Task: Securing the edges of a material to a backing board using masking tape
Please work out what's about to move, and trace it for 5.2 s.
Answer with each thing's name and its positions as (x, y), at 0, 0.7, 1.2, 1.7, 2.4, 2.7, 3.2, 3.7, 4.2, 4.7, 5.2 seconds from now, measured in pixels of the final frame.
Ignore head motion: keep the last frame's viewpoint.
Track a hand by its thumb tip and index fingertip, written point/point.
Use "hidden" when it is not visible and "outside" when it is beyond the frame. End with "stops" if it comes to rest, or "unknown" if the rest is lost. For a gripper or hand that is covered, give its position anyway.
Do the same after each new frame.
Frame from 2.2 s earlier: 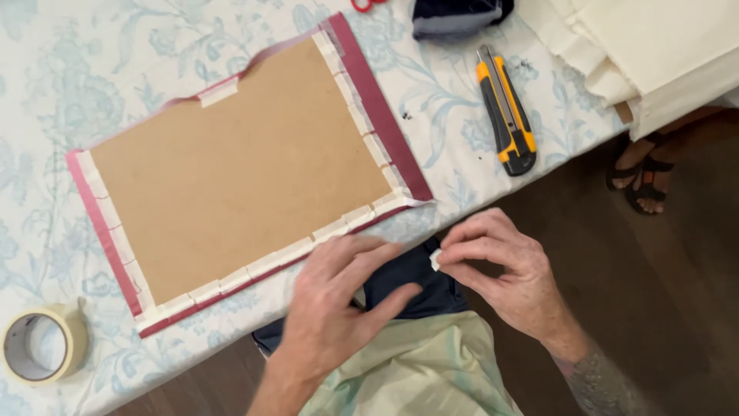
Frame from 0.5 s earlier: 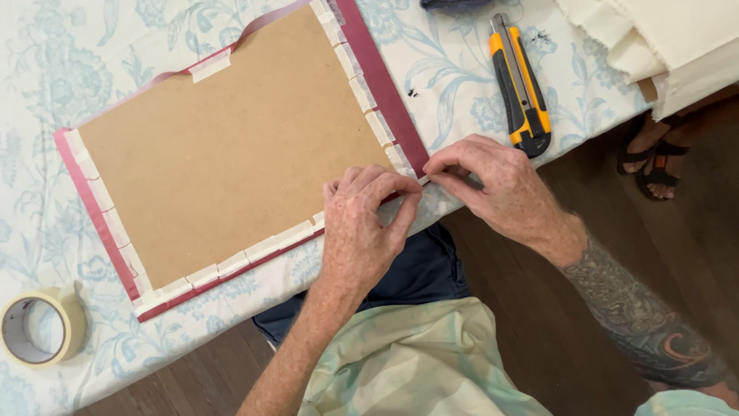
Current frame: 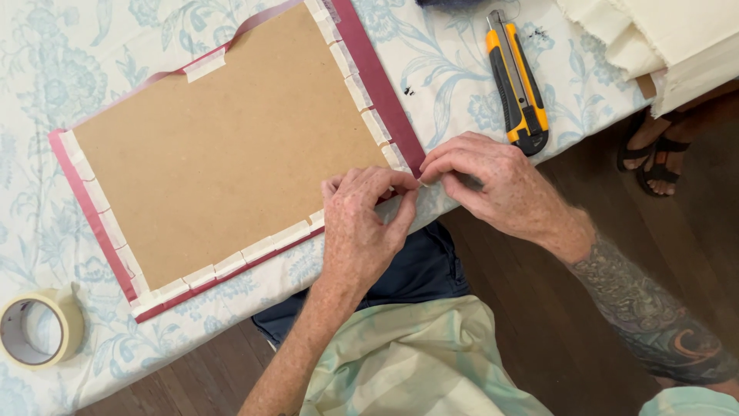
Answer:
small strip of masking tape: (421, 184) (422, 182) (423, 180) (426, 177) (434, 177) (434, 174) (433, 174) (435, 173) (426, 176) stops
left hand: (413, 196)/(417, 195) (411, 207)/(415, 192) (421, 191)/(417, 173) (427, 185)/(416, 173) (434, 181)/(427, 186) (431, 180)/(430, 183) (430, 178)/(427, 183) (431, 174)/(426, 177) (422, 171)/(424, 171) (419, 181)/(417, 176) (411, 177)/(404, 182)
right hand: (439, 172)/(424, 178) (434, 178)/(439, 174) (432, 176)/(443, 173) (434, 175)/(436, 164) (437, 172)/(442, 162) (437, 171)/(447, 162) (438, 171)/(445, 161) (440, 171)/(445, 161) (429, 181)/(438, 160) (430, 180)/(435, 168) (428, 185)/(416, 153)

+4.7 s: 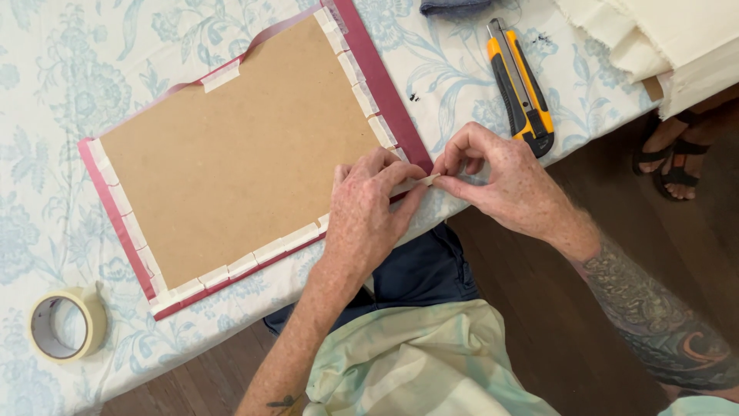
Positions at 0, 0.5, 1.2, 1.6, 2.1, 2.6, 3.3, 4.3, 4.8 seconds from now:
backing board covered in burgundy fabric: (247, 156) (246, 157) (240, 160) (239, 160) (238, 160) (234, 163) (233, 167) (241, 165) (240, 173)
small strip of masking tape: (428, 180) (427, 180) (419, 179) (418, 178) (417, 178) (415, 176) (413, 178) (426, 178) (417, 190)
left hand: (424, 184)/(422, 179) (416, 180)/(410, 185) (413, 175)/(405, 184) (411, 175)/(405, 181) (408, 174)/(410, 184) (428, 173)/(405, 152) (404, 173)/(394, 133) (416, 172)/(400, 165) (398, 324)/(393, 298)
right hand: (434, 182)/(439, 171) (431, 188)/(420, 157) (425, 183)/(434, 174) (422, 180)/(433, 172) (422, 175)/(435, 173) (418, 175)/(437, 177) (417, 180)/(428, 173) (427, 168)/(441, 158) (395, 123)/(395, 118)

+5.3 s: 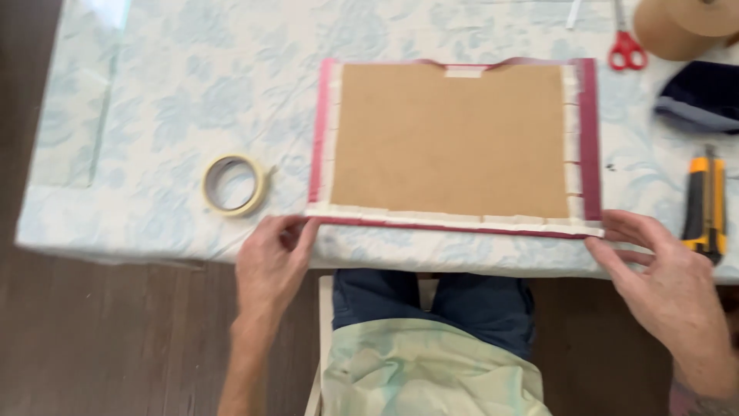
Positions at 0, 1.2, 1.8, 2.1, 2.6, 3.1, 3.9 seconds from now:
backing board covered in burgundy fabric: (453, 146) outside outside outside (447, 142) (442, 150) (439, 184)
left hand: (317, 222)/(309, 226) outside outside outside (309, 238)/(298, 208) (424, 263)/(427, 232) (431, 305)/(416, 272)
right hand: (591, 243)/(601, 218) outside outside outside (619, 258)/(608, 224) (461, 72)/(458, 65) (450, 105)/(454, 100)

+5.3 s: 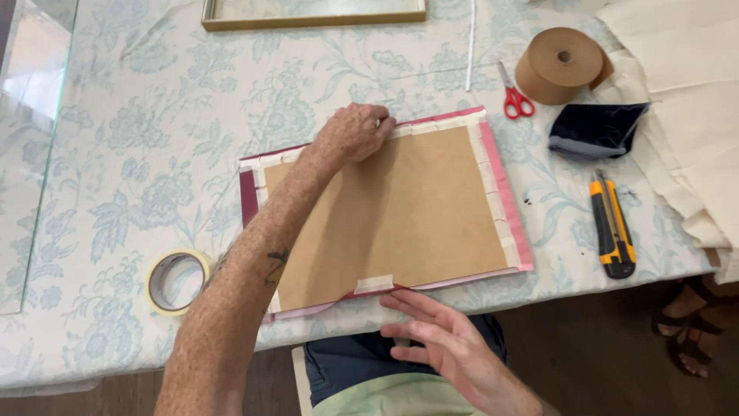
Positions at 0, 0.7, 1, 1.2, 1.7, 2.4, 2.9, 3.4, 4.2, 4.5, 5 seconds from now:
roll of cream masking tape: (180, 281) (180, 281) (180, 281) (180, 281) (180, 281) (180, 281) (181, 280) (182, 279) (234, 315) (225, 330) (199, 354)
left hand: (389, 119)/(380, 131) (408, 173)/(390, 124) (359, 172)/(323, 127) (299, 187)/(254, 151) (310, 188)/(284, 154) (303, 191)/(284, 151) (219, 250)/(195, 213) (210, 302)/(198, 269) (252, 305)/(257, 295) (247, 312)/(254, 304) (226, 332)/(236, 333)
right hand: (412, 326)/(391, 292) (424, 168)/(427, 125) (418, 167)/(418, 125) (420, 165)/(420, 124) (328, 172)/(304, 156) (328, 165)/(300, 152) (324, 189)/(298, 176) (208, 276)/(193, 262) (253, 312)/(245, 288) (251, 308)/(249, 302) (235, 328)/(229, 322)

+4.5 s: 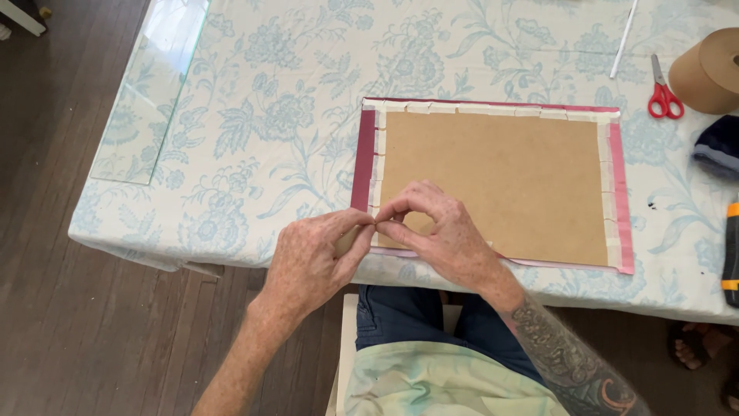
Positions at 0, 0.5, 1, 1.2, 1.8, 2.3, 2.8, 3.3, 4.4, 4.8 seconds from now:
roll of cream masking tape: (349, 239) (325, 253) (263, 203) (271, 204) stops
small strip of masking tape: hidden (358, 239) (430, 253) (457, 259) (532, 273) (510, 257) (511, 253) stops
left hand: (372, 229)/(376, 225) (352, 241)/(358, 246) (307, 205)/(306, 191) (314, 207)/(302, 168) (489, 275)/(507, 251) (499, 264)/(507, 256) (495, 269)/(514, 237) (498, 255)/(510, 240) (493, 253)/(508, 234) (498, 251)/(503, 243)
right hand: (376, 226)/(377, 220) (360, 240)/(357, 232) (411, 350)/(391, 351) (474, 345)/(471, 336) (533, 279)/(533, 271) (513, 263)/(521, 252) (514, 256)/(522, 247) (515, 251)/(523, 243) (521, 249)/(526, 237) (520, 249)/(523, 248)

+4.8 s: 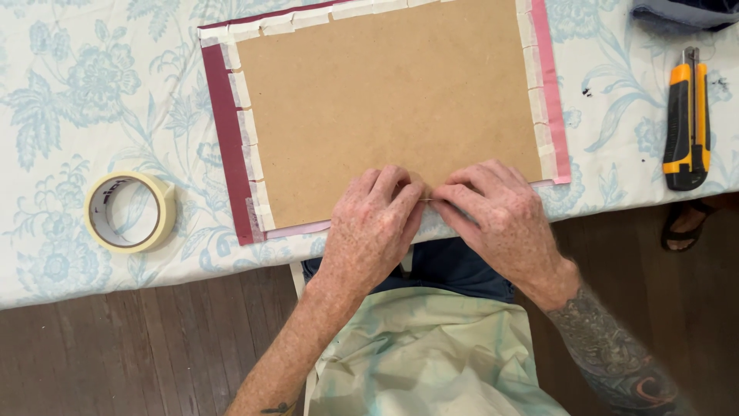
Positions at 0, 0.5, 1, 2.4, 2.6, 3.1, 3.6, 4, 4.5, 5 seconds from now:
left hand: (417, 202)/(418, 193) (415, 198)/(405, 191) (415, 196)/(404, 188) (410, 191)/(405, 193) (410, 192)/(407, 194) (410, 199)/(404, 185) (411, 182)/(398, 177) (408, 200)/(396, 183) (416, 210)/(403, 187) (408, 209)/(404, 186)
right hand: (440, 195)/(441, 195) (435, 204)/(441, 195) (432, 199)/(443, 193) (431, 200)/(447, 191) (427, 201)/(447, 190) (426, 198)/(447, 187) (442, 186)/(448, 176) (427, 210)/(444, 183) (451, 200)/(454, 184) (437, 213)/(438, 213)

